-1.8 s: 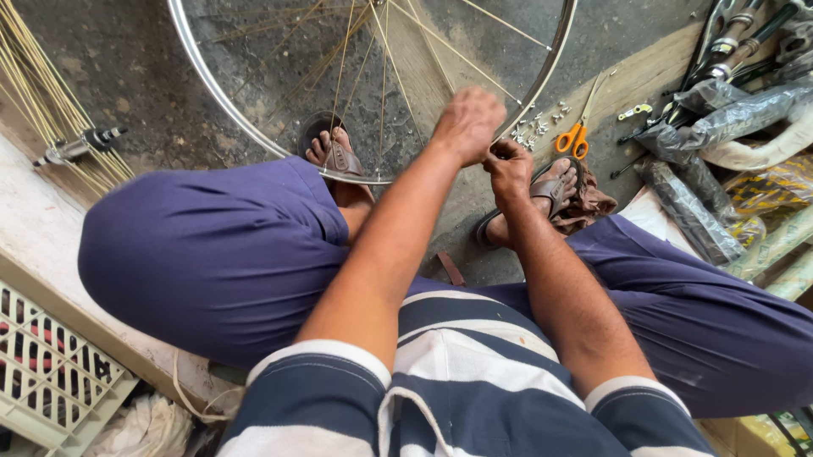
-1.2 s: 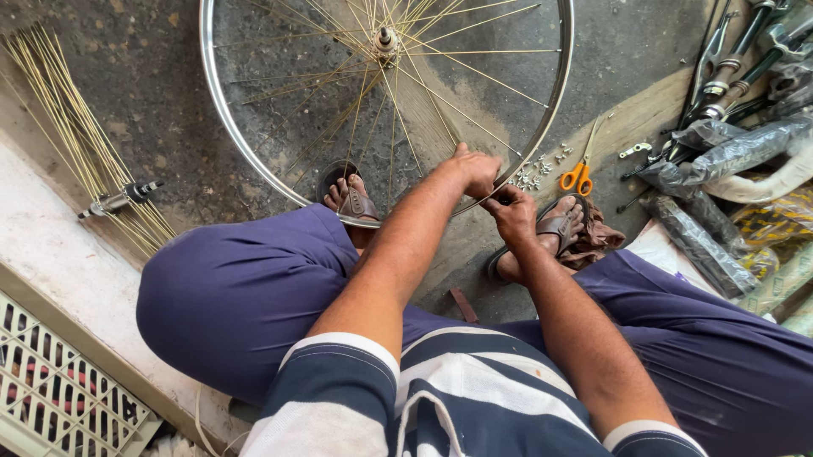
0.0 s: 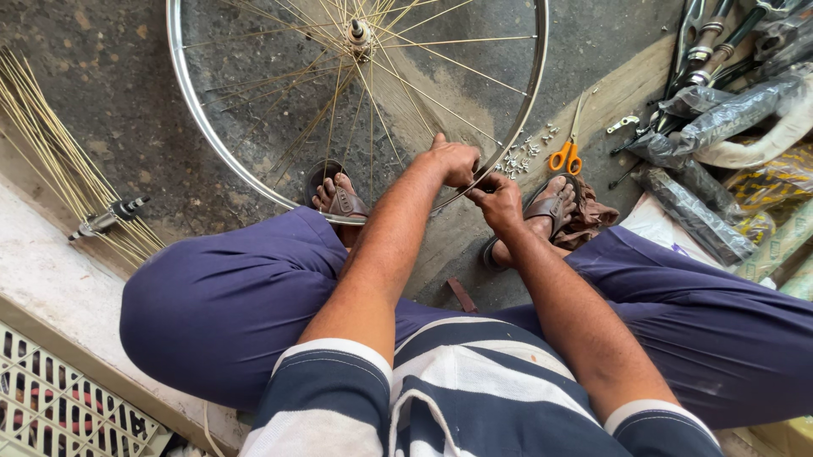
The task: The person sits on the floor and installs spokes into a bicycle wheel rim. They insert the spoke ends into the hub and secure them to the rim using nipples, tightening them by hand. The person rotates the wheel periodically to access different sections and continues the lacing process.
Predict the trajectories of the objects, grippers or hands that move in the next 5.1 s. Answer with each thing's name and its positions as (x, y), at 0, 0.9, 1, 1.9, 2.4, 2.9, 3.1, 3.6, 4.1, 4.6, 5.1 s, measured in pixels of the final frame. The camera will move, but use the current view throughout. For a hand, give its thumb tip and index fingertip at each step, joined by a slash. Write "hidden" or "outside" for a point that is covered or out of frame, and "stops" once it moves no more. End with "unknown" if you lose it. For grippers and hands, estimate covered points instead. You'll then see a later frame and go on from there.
silver bicycle wheel with gold spokes: (360, 38) (364, 36) (364, 36) (363, 33) (354, 25) (352, 26) (350, 23) outside outside outside outside
left hand: (471, 187)/(471, 173) (459, 180)/(482, 168) (457, 183)/(478, 167) (467, 182)/(481, 162) (461, 176)/(474, 158) (476, 164)/(476, 162) (467, 182)/(472, 156) outside outside outside (467, 26)/outside
right hand: (467, 190)/(472, 185) (516, 183)/(514, 175) (524, 179)/(521, 169) (542, 149)/(528, 157) (523, 155)/(523, 143) (536, 140)/(531, 146) (543, 127)/(535, 137) (546, 70)/(536, 80) outside (459, 48)/outside (425, 50)/(418, 35)

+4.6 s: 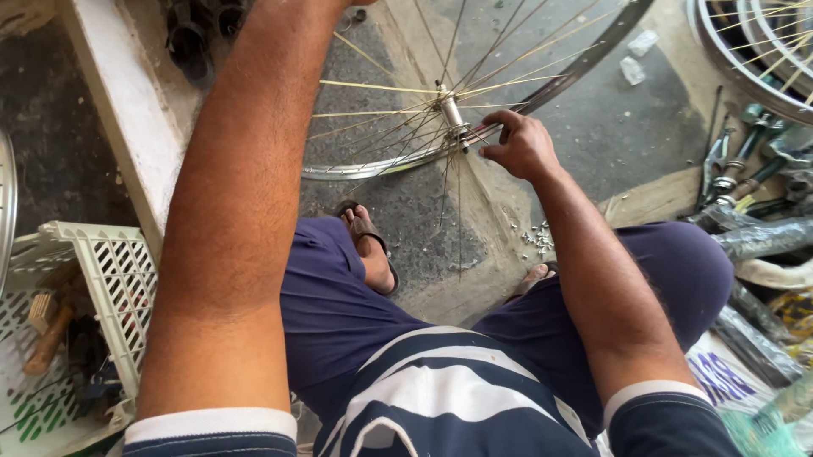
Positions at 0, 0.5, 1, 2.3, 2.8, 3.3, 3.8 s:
silver bicycle wheel with gold spokes: (447, 102) (443, 86) (449, 116) (442, 116) (456, 130) (452, 127) (464, 121)
left hand: (413, 72)/(399, 38) (468, 125)/(452, 61) (424, 171)/(454, 128) (447, 157)/(449, 129) (456, 172)/(450, 122) (457, 161)/(453, 115) (448, 136)/(446, 115)
right hand: (482, 153)/(487, 124) (462, 155)/(459, 147) (464, 162)/(458, 151) (454, 161)/(474, 172) (461, 160)/(477, 166) (456, 160)/(478, 168) (462, 154)/(479, 163)

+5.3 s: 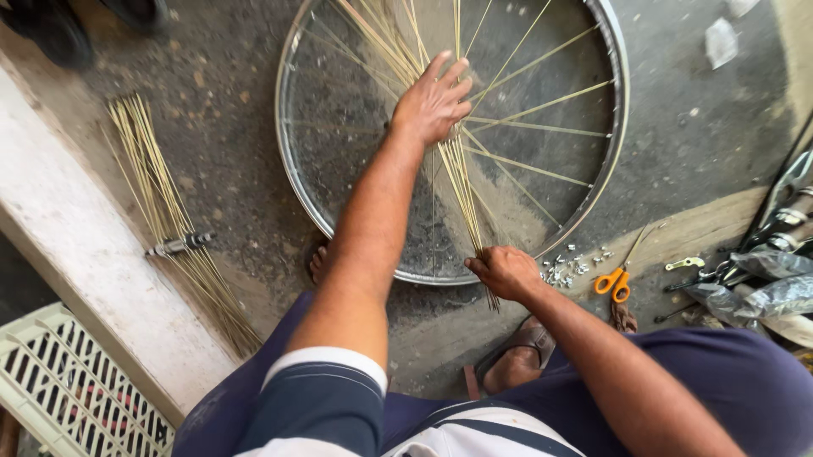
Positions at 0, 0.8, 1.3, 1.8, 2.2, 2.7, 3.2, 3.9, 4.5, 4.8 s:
silver bicycle wheel with gold spokes: (451, 117) (448, 133) (441, 134) stops
left hand: (451, 117)/(459, 108) (444, 218)/(430, 215) (437, 210)/(423, 204) (432, 213)/(425, 202) (435, 216)/(425, 201) (425, 217)/(419, 198) (434, 219)/(425, 205) (432, 218)/(423, 194) (405, 187)/(396, 185) (440, 204)/(445, 215)
right hand: (465, 261)/(485, 269) (445, 260)/(457, 261) (465, 192)/(473, 190) (453, 159)/(454, 156) (443, 194)/(440, 190) (437, 209)/(442, 207) (435, 212)/(439, 208) (486, 206)/(507, 191) (442, 237)/(441, 252) (436, 244)/(442, 253)

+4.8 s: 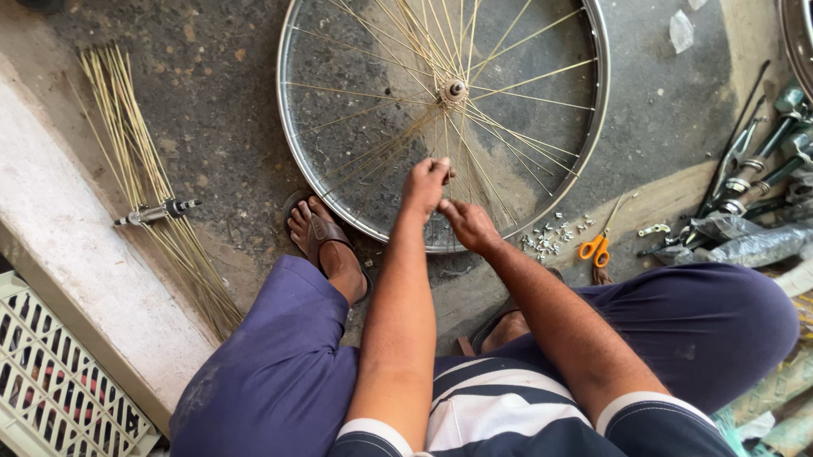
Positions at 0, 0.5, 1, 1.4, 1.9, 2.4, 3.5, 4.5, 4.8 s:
silver bicycle wheel with gold spokes: (451, 91) (444, 89) (437, 101) (422, 116) (423, 111) (431, 98) (440, 58) (439, 66) (447, 61)
small silver spoke nipple: hidden hidden hidden hidden hidden (555, 189) (550, 205) (515, 206) (513, 199)
left hand: (446, 161)/(449, 172) (435, 162)/(440, 172) (446, 165)/(435, 154) (456, 160)/(441, 154) (462, 159)/(443, 147) (477, 207)/(461, 197) (516, 187)/(504, 183) stops
right hand: (441, 202)/(444, 212) (440, 211)/(443, 218) (520, 198)/(542, 207) (543, 170)/(555, 169) (558, 177)/(559, 166) (565, 185)/(565, 178) (558, 205)/(560, 199) (514, 209)/(529, 205) (514, 203)/(527, 204)

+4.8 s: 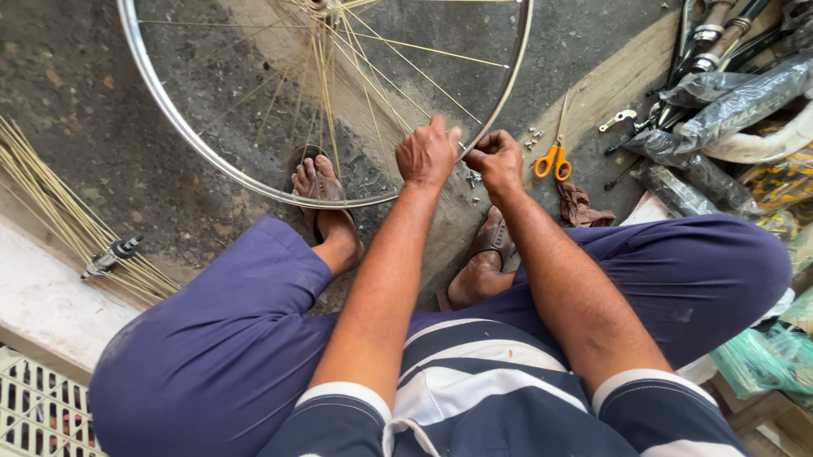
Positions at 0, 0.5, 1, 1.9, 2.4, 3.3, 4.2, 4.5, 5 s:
silver bicycle wheel with gold spokes: (325, 13) (318, 15) (319, 18) (316, 14) (319, 11) (317, 19) (318, 27) stops
left hand: (456, 132)/(440, 134) (450, 153)/(457, 149) (448, 136)/(448, 138) (454, 144)/(458, 143) (456, 149)/(454, 152) (436, 138)/(459, 145) stops
right hand: (465, 151)/(479, 147) (468, 154)/(480, 146) (467, 154)/(478, 143) (457, 152)/(463, 151) (455, 149)/(459, 150) (490, 145)/(487, 146) (467, 158)/(472, 151) (468, 156)/(482, 148) (463, 161)/(478, 154)

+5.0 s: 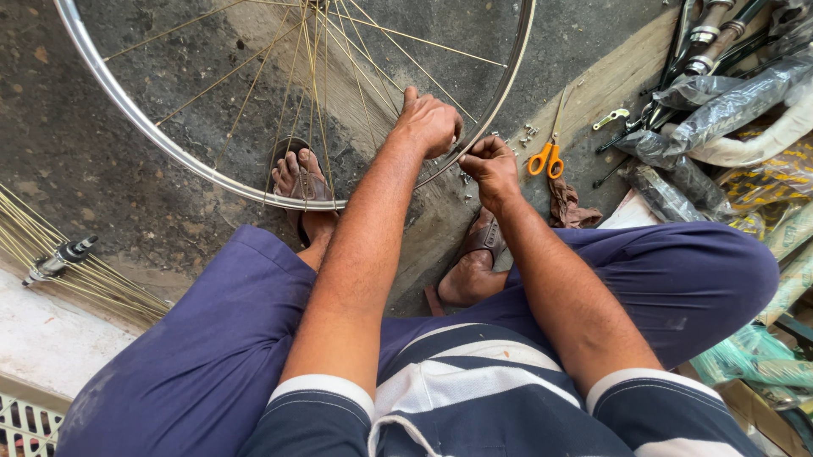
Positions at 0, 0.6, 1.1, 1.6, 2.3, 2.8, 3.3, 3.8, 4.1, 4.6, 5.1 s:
left hand: (438, 135)/(456, 141) (436, 137)/(455, 144) (433, 139)/(457, 147) (440, 136)/(459, 144) (448, 141)/(451, 148) (445, 136)/(453, 138) (454, 139)/(456, 139) (450, 139)/(460, 128) (454, 143)/(460, 135) (450, 137)/(462, 131) (455, 136)/(464, 131)
right hand: (462, 156)/(478, 150) (461, 154)/(475, 148) (459, 153)/(477, 145) (459, 154)/(479, 145) (459, 149)/(477, 144) (471, 166)/(474, 157) (464, 191)/(466, 198) (456, 192)/(452, 184) (452, 180)/(451, 174) (447, 183)/(444, 178) (444, 183)/(440, 179)

